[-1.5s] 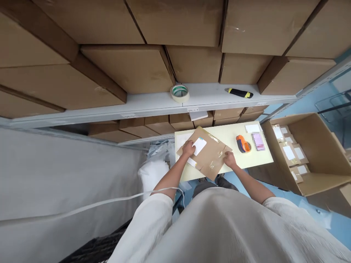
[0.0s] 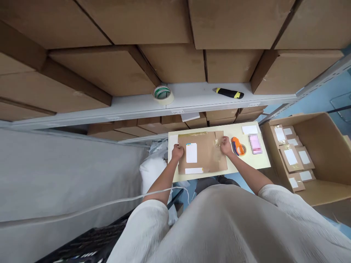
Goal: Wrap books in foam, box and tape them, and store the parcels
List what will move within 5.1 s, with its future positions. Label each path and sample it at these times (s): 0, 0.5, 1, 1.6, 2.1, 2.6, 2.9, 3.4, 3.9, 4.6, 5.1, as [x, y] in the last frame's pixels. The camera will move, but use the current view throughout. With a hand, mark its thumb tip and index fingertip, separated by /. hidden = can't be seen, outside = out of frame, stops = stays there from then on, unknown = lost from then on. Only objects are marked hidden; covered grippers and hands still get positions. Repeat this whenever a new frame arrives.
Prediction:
small cardboard box with white labels: [202, 153] [203, 150] [203, 152] [205, 143] [211, 144] [212, 147] [212, 147] [212, 146] [215, 145] [209, 148] [210, 152]
left hand: [182, 147]/[179, 145] [184, 148]/[180, 144] [185, 145]/[181, 145] [189, 144]/[183, 139] [197, 156]/[194, 146] [197, 152]/[193, 143] [198, 152]/[193, 140] [198, 151]/[197, 141] [201, 151]/[200, 141] [194, 154]/[193, 143] [197, 159]/[196, 148]
right hand: [222, 143]/[223, 137] [218, 141]/[219, 136] [217, 139]/[220, 134] [227, 130]/[227, 122] [230, 136]/[227, 126] [230, 141]/[226, 132] [228, 141]/[227, 137] [226, 143]/[227, 137] [229, 142]/[230, 137] [224, 145]/[223, 140] [224, 147]/[222, 142]

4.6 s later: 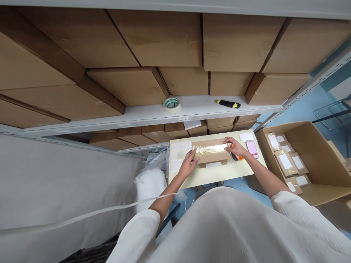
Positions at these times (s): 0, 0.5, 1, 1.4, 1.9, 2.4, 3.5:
small cardboard box with white labels: [211, 152] [212, 157] [216, 155] [216, 154] [217, 152] [216, 156] [215, 158]
orange and blue tape dispenser: [237, 156] [236, 154] [235, 152] [234, 151] [236, 138] [216, 145] [216, 145]
left hand: [198, 158]/[196, 148] [200, 164]/[198, 154] [204, 159]/[203, 150] [205, 159]/[204, 150] [206, 156]/[205, 148] [206, 157]/[205, 148] [206, 146]/[201, 140]
right hand: [225, 148]/[224, 144] [225, 151]/[223, 147] [234, 147]/[234, 147] [234, 157]/[235, 156] [242, 140]/[241, 140] [221, 145]/[219, 145] [219, 153]/[216, 146]

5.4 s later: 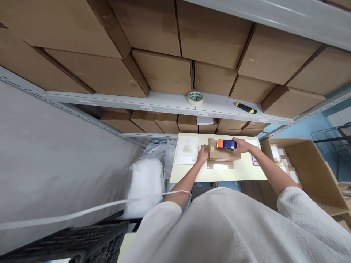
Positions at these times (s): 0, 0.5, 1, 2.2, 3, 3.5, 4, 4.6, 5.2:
orange and blue tape dispenser: [227, 145] [230, 146] [260, 148] [248, 149] [246, 153] [246, 157] stops
right hand: [234, 151]/[231, 144] [238, 152]/[234, 146] [265, 155]/[262, 151] [250, 154]/[247, 149] [243, 159]/[243, 157] [239, 147]/[240, 143] [237, 144]/[240, 140] [236, 155]/[237, 155] [243, 144]/[240, 140]

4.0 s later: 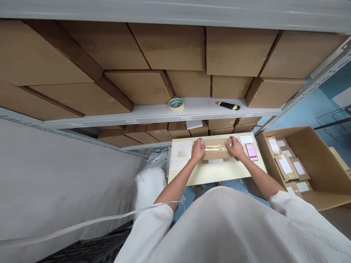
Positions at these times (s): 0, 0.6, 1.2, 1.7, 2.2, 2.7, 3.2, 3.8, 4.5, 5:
white foam-wrapped book: [182, 154] [182, 154] [182, 154] [182, 154] [182, 154] [182, 154] [182, 154] [183, 154] [185, 145] [188, 134]
left hand: [205, 144]/[202, 139] [204, 158]/[200, 152] [196, 140]/[196, 140] [197, 148]/[193, 143] [209, 160]/[206, 147] [209, 166]/[207, 148] [179, 154]/[178, 150] [177, 160]/[171, 159] unknown
right hand: [226, 143]/[230, 138] [228, 154]/[230, 154] [233, 142]/[231, 138] [234, 145]/[232, 144] [224, 151]/[222, 149] [225, 161]/[221, 141] stops

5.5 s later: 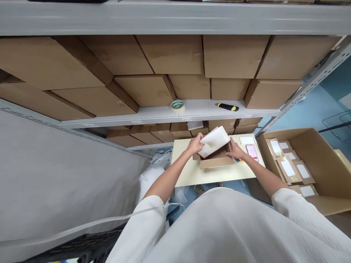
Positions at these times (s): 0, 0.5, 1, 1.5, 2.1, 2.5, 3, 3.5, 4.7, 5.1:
small cardboard box with white labels: [216, 155] [216, 157] [214, 156] [211, 154] [210, 152] [209, 151] [209, 150] [210, 151] [210, 154] [209, 154]
white foam-wrapped book: [214, 142] [212, 141] [211, 139] [212, 143] [212, 148] [207, 150] stops
left hand: [203, 144]/[203, 140] [202, 143]/[206, 137] [203, 142]/[206, 135] [201, 148]/[206, 141] [203, 152]/[206, 147] [198, 149]/[199, 145] [198, 154]/[200, 149] [202, 156]/[204, 151] stops
right hand: [226, 153]/[230, 136] [227, 151]/[225, 140] [228, 151]/[224, 142] [226, 149]/[225, 140] [224, 149]/[224, 142] [227, 145]/[228, 140] [223, 142]/[222, 139] [219, 145]/[221, 132] [220, 151]/[217, 146] [218, 168]/[214, 148]

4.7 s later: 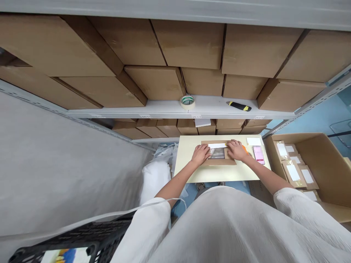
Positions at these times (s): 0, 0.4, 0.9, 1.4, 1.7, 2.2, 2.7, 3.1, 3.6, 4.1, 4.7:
orange and blue tape dispenser: [246, 153] [246, 153] [246, 153] [246, 153] [246, 153] [246, 150] [245, 147] [244, 141] [220, 141] [219, 143] [217, 145]
left hand: [210, 154]/[211, 150] [210, 153]/[211, 149] [211, 150]/[210, 149] [215, 152]/[217, 148] [215, 153]/[217, 148] [214, 153]/[217, 148] [215, 152]/[218, 148] [215, 152]/[217, 148] [215, 152]/[217, 149] [205, 143]/[207, 142] [210, 145]/[204, 140]
right hand: [227, 151]/[225, 146] [225, 168]/[221, 147] [225, 150]/[223, 147] [223, 149]/[222, 149] [227, 148]/[225, 146] [241, 158]/[243, 158] [247, 151]/[245, 150] [252, 142]/[249, 142] [228, 141]/[226, 142] [227, 143]/[223, 142] [226, 144]/[221, 143]

